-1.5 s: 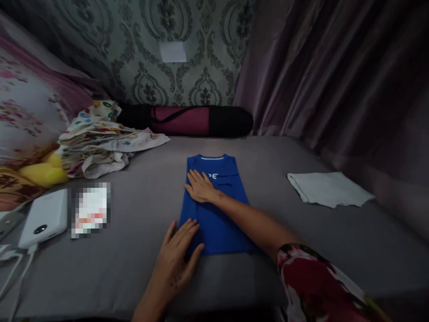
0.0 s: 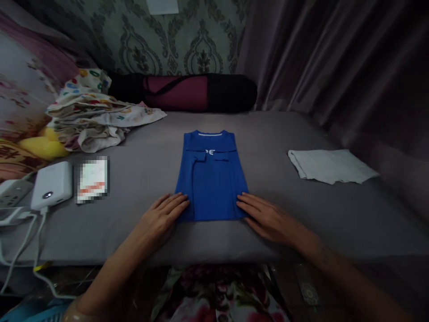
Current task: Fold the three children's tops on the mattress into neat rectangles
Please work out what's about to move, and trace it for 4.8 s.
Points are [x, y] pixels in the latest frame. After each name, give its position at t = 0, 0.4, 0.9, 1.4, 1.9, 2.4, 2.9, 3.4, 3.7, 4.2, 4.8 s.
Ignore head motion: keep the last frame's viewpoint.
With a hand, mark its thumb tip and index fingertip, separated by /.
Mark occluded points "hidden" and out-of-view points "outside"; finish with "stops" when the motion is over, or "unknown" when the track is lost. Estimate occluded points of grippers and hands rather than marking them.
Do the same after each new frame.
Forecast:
blue long-sleeved child's top: [211, 174] [212, 173] [213, 168] [211, 162] stops
left hand: [172, 216]/[191, 203] [166, 210]/[191, 195] [177, 194]/[186, 189] [186, 173]/[181, 177] [183, 177]/[180, 177] [204, 186]/[208, 174] [204, 189]/[209, 176] [198, 185]/[202, 171] [193, 185]/[194, 170] [193, 193]/[192, 172] [197, 191]/[201, 173]
right hand: [249, 218]/[235, 203] [255, 205]/[238, 191] [252, 195]/[236, 186] [242, 174]/[240, 166] [244, 183]/[239, 174] [219, 191]/[210, 175] [218, 191]/[210, 178] [225, 187]/[218, 172] [231, 184]/[229, 168] [234, 187]/[231, 169] [231, 186]/[228, 169]

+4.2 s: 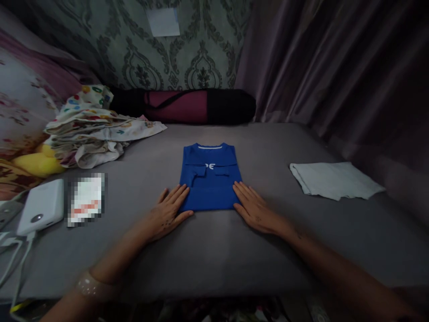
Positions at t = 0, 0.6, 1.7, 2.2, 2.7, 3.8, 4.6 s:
left hand: [191, 213]/[191, 189] [196, 211]/[200, 190] [194, 211]/[198, 204] [188, 204]/[195, 196] [171, 211]/[191, 200] [184, 165]/[186, 165] [181, 163]/[176, 165]
right hand: [235, 205]/[232, 186] [232, 206]/[228, 185] [232, 214]/[225, 195] [247, 200]/[230, 188] [259, 207]/[236, 195] [238, 162]/[238, 164] [239, 163]/[240, 167]

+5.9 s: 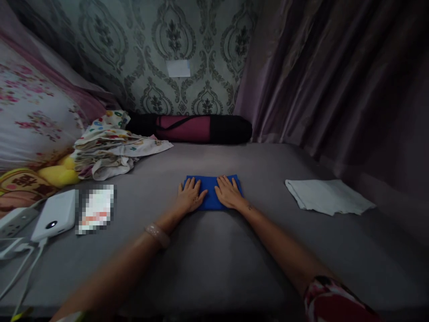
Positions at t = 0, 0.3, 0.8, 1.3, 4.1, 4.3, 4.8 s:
blue long-sleeved child's top: [211, 192] [211, 192] [211, 192] [211, 192] [218, 186] [216, 187] [215, 186]
left hand: [205, 190]/[199, 180] [201, 189]/[194, 179] [166, 184]/[169, 179] [170, 191]/[170, 187] [190, 187]/[196, 177] [197, 178]/[201, 171] [213, 183]/[212, 175]
right hand: [217, 186]/[219, 178] [225, 185]/[229, 176] [220, 187]/[225, 178] [202, 190]/[206, 180] [242, 190]/[235, 180] [233, 179]/[227, 172] [216, 183]/[215, 174]

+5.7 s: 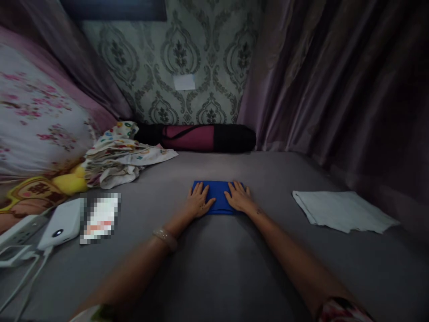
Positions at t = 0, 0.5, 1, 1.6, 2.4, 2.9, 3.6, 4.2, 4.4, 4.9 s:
blue long-sleeved child's top: [219, 197] [219, 197] [219, 197] [219, 197] [219, 197] [217, 197] [216, 197] [277, 197] [314, 203] [339, 205]
left hand: [215, 198]/[208, 185] [203, 201]/[195, 187] [188, 191]/[188, 184] [188, 190]/[190, 184] [203, 203]/[201, 191] [195, 192]/[192, 193] [199, 189]/[194, 187] [255, 188]/[255, 178] [292, 197]/[290, 182] [326, 209]/[316, 189]
right hand: [225, 191]/[229, 182] [219, 189]/[223, 180] [207, 190]/[211, 181] [190, 192]/[194, 182] [222, 192]/[222, 185] [243, 192]/[245, 197] [239, 193]/[239, 187] [310, 196]/[302, 186] [352, 204]/[338, 192] [383, 207]/[365, 192]

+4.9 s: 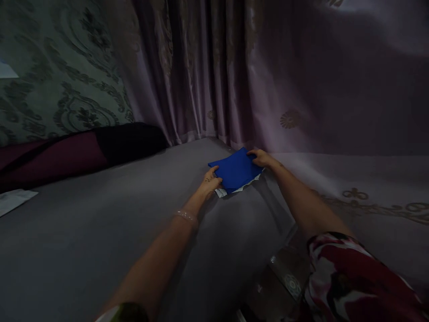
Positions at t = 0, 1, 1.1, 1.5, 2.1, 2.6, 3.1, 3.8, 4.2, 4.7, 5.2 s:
white collared shirt with colorful letters: outside outside outside outside outside outside outside outside [33, 205] [133, 240] [128, 239]
left hand: [224, 180]/[218, 166] [231, 190]/[231, 181] [222, 182]/[223, 174] unknown
right hand: [255, 161]/[246, 155] [236, 165]/[238, 160] [238, 165]/[240, 161] unknown

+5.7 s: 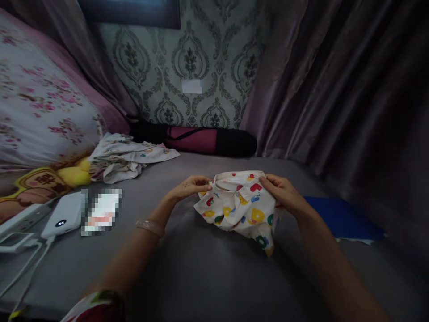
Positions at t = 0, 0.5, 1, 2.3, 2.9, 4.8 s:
white collared shirt with colorful letters: [239, 206] [240, 198] [229, 171] [222, 164] [220, 246] [209, 215]
left hand: [212, 187]/[215, 186] [211, 163]/[210, 166] [184, 121]/[188, 115] [166, 109]/[167, 95] unknown
right hand: [258, 179]/[254, 185] [263, 175]/[257, 175] [283, 129]/[278, 124] [287, 113]/[278, 105] [342, 94]/[301, 107] [254, 179]/[254, 180]

